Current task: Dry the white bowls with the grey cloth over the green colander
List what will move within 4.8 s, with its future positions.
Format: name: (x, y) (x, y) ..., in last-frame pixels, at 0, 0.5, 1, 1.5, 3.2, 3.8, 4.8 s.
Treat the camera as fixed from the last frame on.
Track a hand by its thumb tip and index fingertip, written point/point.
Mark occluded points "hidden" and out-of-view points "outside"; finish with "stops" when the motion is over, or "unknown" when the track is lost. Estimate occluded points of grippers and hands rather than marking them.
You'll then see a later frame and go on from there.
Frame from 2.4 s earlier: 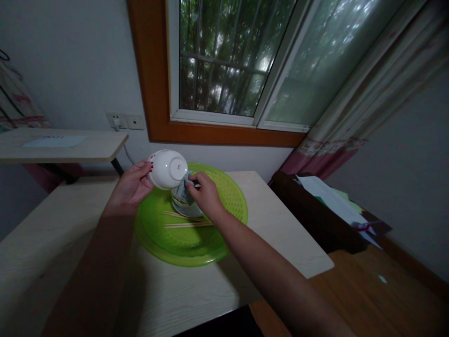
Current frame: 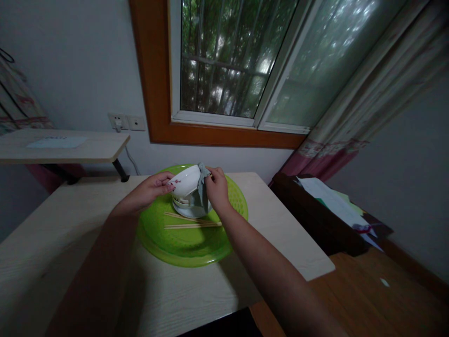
grey cloth: (203, 186) (179, 187) (205, 186) (197, 198) (196, 199) (196, 191) (199, 189)
left hand: (175, 188)/(178, 182) (177, 188)/(178, 182) (174, 189)/(176, 183) (168, 184)/(169, 178) (188, 187)/(189, 181) (175, 184)/(178, 175) (180, 190)/(181, 183)
right hand: (207, 174)/(201, 169) (184, 185)/(176, 178) (209, 172)/(203, 171) (205, 172)/(196, 173) (202, 171)/(199, 174) (205, 170)/(203, 170) (203, 174)/(197, 169)

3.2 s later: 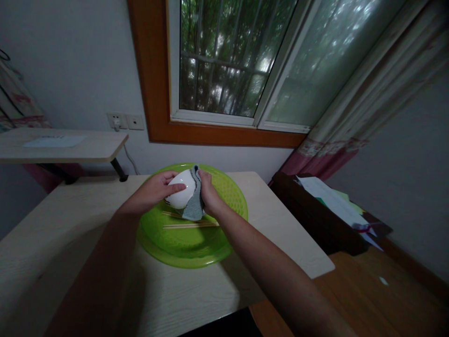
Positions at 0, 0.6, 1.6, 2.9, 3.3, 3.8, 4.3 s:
white bowl with red pattern: (182, 188) (179, 177) (182, 180) stops
grey cloth: (194, 198) (194, 191) (198, 189) (196, 188) (198, 191) stops
left hand: (186, 187)/(188, 181) (173, 184)/(176, 175) (178, 190)/(180, 183) stops

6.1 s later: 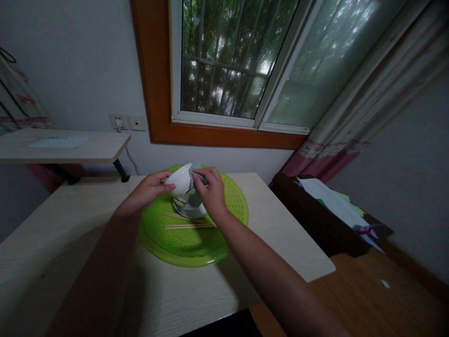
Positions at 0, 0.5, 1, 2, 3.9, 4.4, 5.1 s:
white bowl with red pattern: (180, 180) (176, 179) (176, 178) (176, 178) (185, 182) (186, 188) (183, 183)
grey cloth: (196, 188) (191, 187) (188, 185) (193, 189) (202, 196) (202, 198) (200, 192)
left hand: (178, 187)/(180, 180) (173, 181)/(174, 175) (173, 182)/(175, 175) (173, 182)/(174, 175) (181, 194)/(183, 174) (183, 198)/(187, 177) (177, 188)/(181, 179)
right hand: (194, 177)/(191, 173) (186, 182)/(186, 182) (183, 186)/(182, 185) (190, 180)/(190, 181) (208, 169)/(201, 171) (205, 171)/(202, 172) (199, 172)/(203, 172)

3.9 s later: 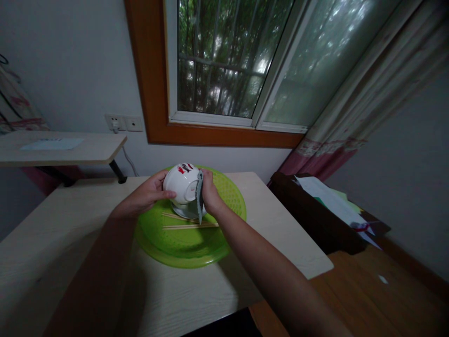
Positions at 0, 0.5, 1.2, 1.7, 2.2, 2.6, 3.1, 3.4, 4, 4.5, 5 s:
grey cloth: (199, 197) (199, 199) (197, 192) (182, 180) (198, 181) (190, 179) (192, 179) (186, 177) (184, 178) (202, 183) (184, 178)
left hand: (178, 195)/(180, 174) (179, 198)/(184, 177) (174, 189)/(178, 180) (176, 191)/(179, 183) stops
right hand: (205, 169)/(198, 171) (202, 171)/(199, 172) (196, 172)/(200, 173) (180, 185)/(178, 181) (198, 173)/(195, 170) (188, 178)/(185, 175) (189, 179)/(187, 177) (185, 180)/(184, 177) (183, 183)/(182, 180) (204, 171)/(201, 169) (183, 182)/(181, 179)

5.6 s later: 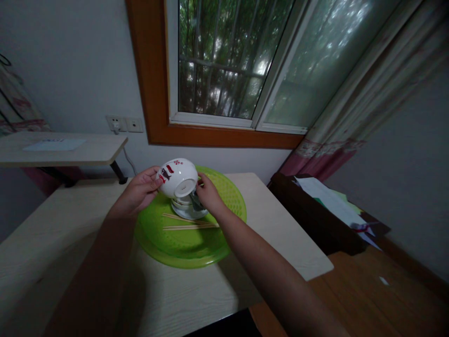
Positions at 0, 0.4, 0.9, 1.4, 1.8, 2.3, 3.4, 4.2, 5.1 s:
white bowl with red pattern: (177, 178) (173, 177) (174, 182) (171, 183) (169, 184) (165, 191) (168, 181) (168, 183) (169, 186)
grey cloth: (196, 199) (192, 202) (192, 200) (195, 190) (180, 185) (179, 191) (185, 200) (177, 197) (185, 189)
left hand: (166, 180)/(168, 173) (161, 172)/(160, 156) (170, 177)/(169, 165) (169, 178)/(166, 166) (171, 179)/(169, 167) (166, 177)/(169, 167) (159, 174)/(159, 163) (164, 177)/(165, 163) (164, 178)/(165, 164)
right hand: (197, 186)/(193, 174) (191, 190)/(186, 177) (193, 186)/(189, 180) (199, 178)/(197, 172) (177, 191)/(174, 189) (179, 190)/(173, 184) (185, 186)/(182, 181) (176, 193)/(169, 187) (187, 184)/(181, 179)

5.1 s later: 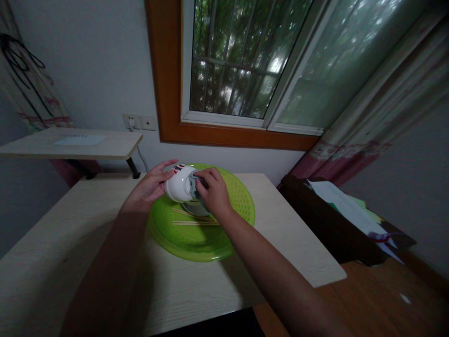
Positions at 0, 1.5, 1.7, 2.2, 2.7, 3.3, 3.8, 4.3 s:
white bowl with red pattern: (180, 183) (182, 173) (182, 171) (192, 168) (203, 176) (193, 177) (186, 174) (190, 175)
grey cloth: (196, 185) (203, 188) (205, 187) (223, 184) (226, 183) (211, 178) (198, 172) (214, 180)
left hand: (176, 174)/(177, 161) (172, 169)/(173, 156) (172, 167)/(175, 155) (174, 160)/(181, 151) (194, 174)/(194, 162) (199, 186)/(184, 172) (195, 185)/(179, 174) (195, 188)/(178, 171)
right hand: (197, 181)/(193, 176) (207, 175)/(202, 170) (207, 172)/(204, 169) (224, 171)/(221, 167) (227, 164)/(222, 164) (212, 162)/(208, 160) (198, 179)/(190, 173) (216, 169)/(210, 166)

